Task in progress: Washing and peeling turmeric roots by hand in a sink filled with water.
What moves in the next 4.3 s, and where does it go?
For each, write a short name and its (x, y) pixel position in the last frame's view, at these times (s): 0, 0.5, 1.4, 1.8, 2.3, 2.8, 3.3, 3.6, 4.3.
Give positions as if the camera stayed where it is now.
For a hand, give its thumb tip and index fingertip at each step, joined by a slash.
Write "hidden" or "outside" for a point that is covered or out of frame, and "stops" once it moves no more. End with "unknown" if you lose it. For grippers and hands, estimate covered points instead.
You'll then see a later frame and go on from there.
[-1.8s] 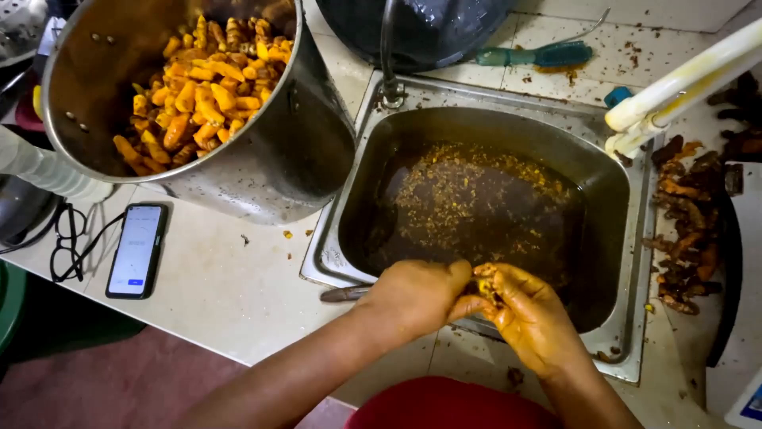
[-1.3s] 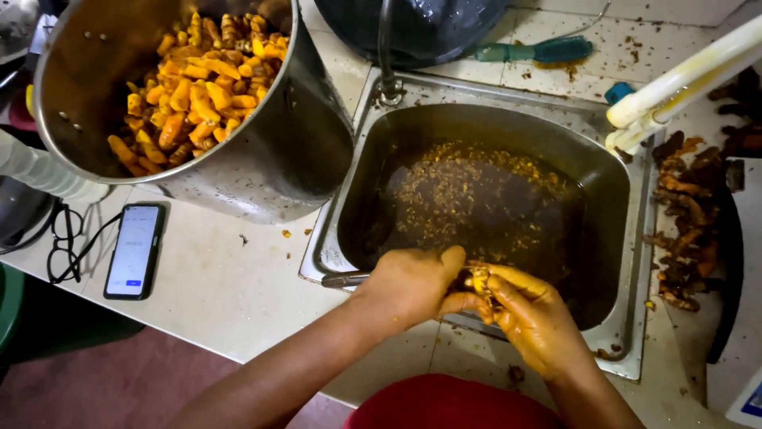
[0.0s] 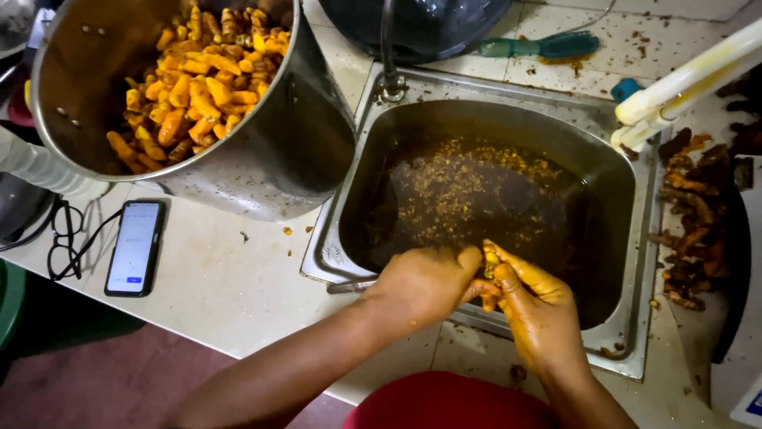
metal kitchen knife: (362, 285) (355, 289) (353, 283) (475, 265) (363, 284) (353, 272) (364, 260) (355, 278) (368, 281)
peeled orange turmeric piece: (491, 261) (491, 270) (504, 274) (507, 265) (502, 280) (497, 287) (498, 283) (502, 287) (509, 270)
left hand: (483, 293)/(459, 268) (482, 302)/(459, 280) (478, 305)/(457, 288) (486, 293)/(455, 270) (489, 301)/(462, 272) (479, 306)/(458, 281) (484, 301)/(458, 273) (488, 308)/(460, 287) (497, 298)/(472, 275)
right hand: (500, 268)/(492, 245) (503, 286)/(489, 243) (511, 282)/(508, 252) (501, 280)/(503, 243) (508, 293)/(495, 257) (499, 306)/(491, 272) (499, 306)/(493, 258) (507, 307)/(495, 267) (508, 288)/(501, 251)

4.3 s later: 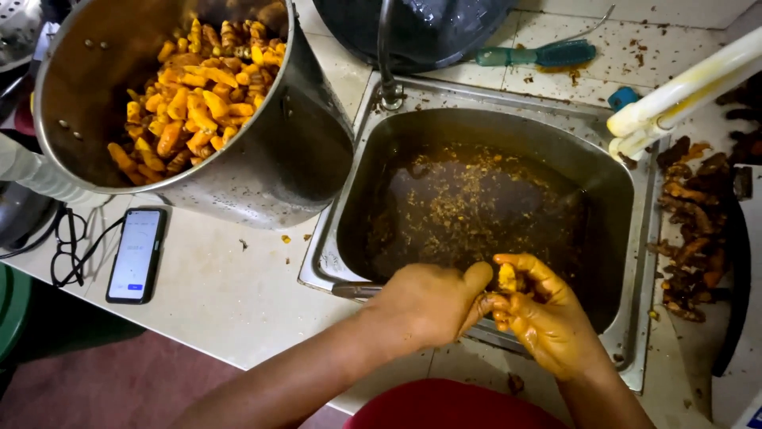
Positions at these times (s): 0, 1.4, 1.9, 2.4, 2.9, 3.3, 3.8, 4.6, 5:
metal kitchen knife: (366, 290) (350, 306) (389, 286) (376, 277) (395, 275) (403, 269) (478, 261) (480, 243) (399, 273)
peeled orange turmeric piece: (507, 279) (497, 293) (426, 172) hidden hidden hidden hidden hidden hidden
handful of small brown turmeric roots: hidden hidden hidden hidden hidden (478, 270) (508, 274) (489, 258) (503, 256)
left hand: (495, 307)/(470, 284) (472, 311)/(454, 298) (389, 266)/(404, 288) (389, 301)/(391, 285) (409, 289)/(409, 296) (420, 278)/(424, 275) (485, 281)/(486, 239) (475, 250)/(474, 234) (472, 252)/(470, 236)
right hand: (505, 297)/(500, 260) (501, 305)/(489, 287) (422, 193)/(414, 166) (409, 104)/(399, 93) (411, 258)/(406, 251) (473, 245)/(459, 258) (544, 235)/(487, 221) (507, 255)/(496, 235) (510, 252)/(503, 236)

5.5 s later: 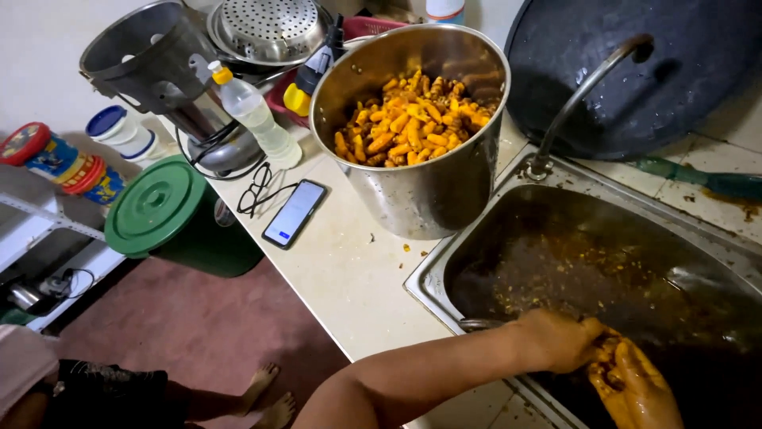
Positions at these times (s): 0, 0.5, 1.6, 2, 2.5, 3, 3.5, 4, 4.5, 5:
metal kitchen knife: (491, 324) (494, 312) (491, 311) (492, 313) (492, 311) (498, 306) (506, 307) (501, 309) (499, 309) (499, 302)
handful of small brown turmeric roots: (606, 355) (598, 358) (597, 359) (600, 363) (594, 369) (596, 367) (604, 372) (604, 374) (605, 370) (598, 366)
left hand: (607, 356)/(594, 334) (598, 356)/(586, 336) (593, 355)/(581, 329) (599, 356)/(581, 335) (597, 358)/(576, 335) (601, 358)/(582, 335) (593, 361)/(594, 351) (602, 359)/(591, 341) (601, 358)/(580, 340) (598, 357)/(581, 331)
right hand: (623, 346)/(607, 330) (612, 351)/(602, 340) (609, 350)/(601, 334) (610, 349)/(601, 338) (608, 350)/(594, 339) (612, 350)/(601, 341) (614, 354)/(606, 339) (615, 353)/(606, 342) (617, 355)/(607, 344) (609, 354)/(601, 339)

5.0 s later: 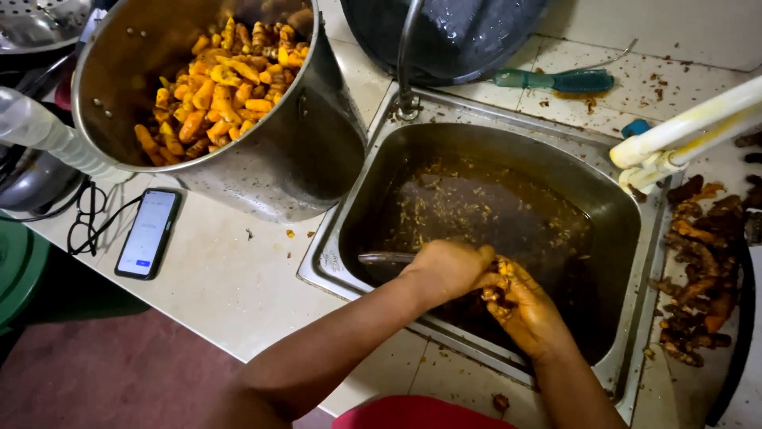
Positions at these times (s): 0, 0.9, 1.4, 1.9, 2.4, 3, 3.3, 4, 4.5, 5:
metal kitchen knife: (400, 257) (401, 259) (399, 256) (399, 258) (397, 262) (392, 260) (394, 262) (388, 267) (388, 283) (378, 280)
left hand: (495, 280)/(478, 260) (497, 284)/(480, 265) (493, 281)/(477, 264) (497, 283)/(476, 264) (495, 286)/(474, 267) (496, 289)/(473, 265) (495, 294)/(474, 267) (492, 284)/(468, 260) (472, 260)/(469, 254) (466, 255)/(459, 237)

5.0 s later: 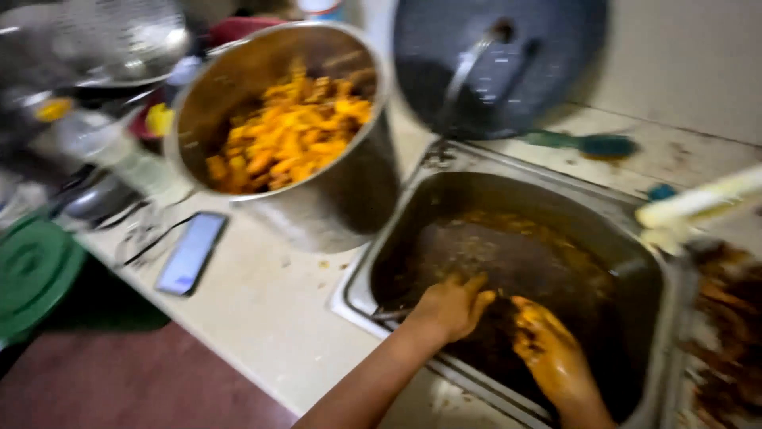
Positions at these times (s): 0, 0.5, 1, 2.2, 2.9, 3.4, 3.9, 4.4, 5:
metal kitchen knife: (402, 313) (434, 331) (435, 334) (415, 333) (408, 333) (405, 336) (402, 337) (399, 338) (404, 351)
left hand: (492, 297)/(485, 278) (528, 326)/(534, 300) (526, 317)/(537, 303) (524, 315)/(531, 306) (518, 324)/(528, 305) (519, 325)/(528, 308) (519, 319)/(523, 317) (509, 334)/(525, 312) (509, 330)/(521, 310)
right hand: (533, 317)/(521, 299) (537, 322)/(531, 304) (539, 318)/(530, 306) (533, 322)/(530, 323) (531, 321)/(530, 305) (524, 322)/(527, 309) (525, 325)/(529, 323) (520, 328)/(526, 317) (519, 330)/(529, 319)

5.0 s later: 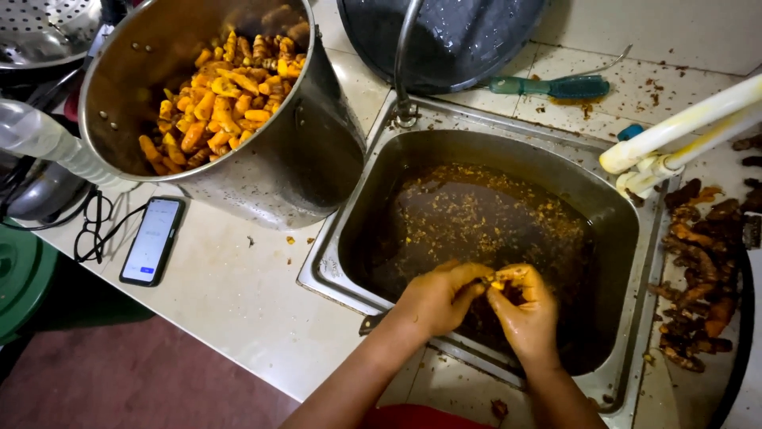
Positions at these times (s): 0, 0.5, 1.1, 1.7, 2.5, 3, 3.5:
left hand: (479, 290)/(490, 270) (482, 282)/(490, 275) (486, 287)/(490, 278) (476, 273)/(482, 264) (486, 290)/(505, 266) (484, 297)/(500, 268) (481, 295)/(497, 266)
right hand: (492, 289)/(501, 277) (495, 287)/(506, 281) (499, 288)/(507, 278) (515, 271)/(503, 269) (509, 277)/(504, 272) (508, 280)/(507, 276) (505, 281)/(502, 275)

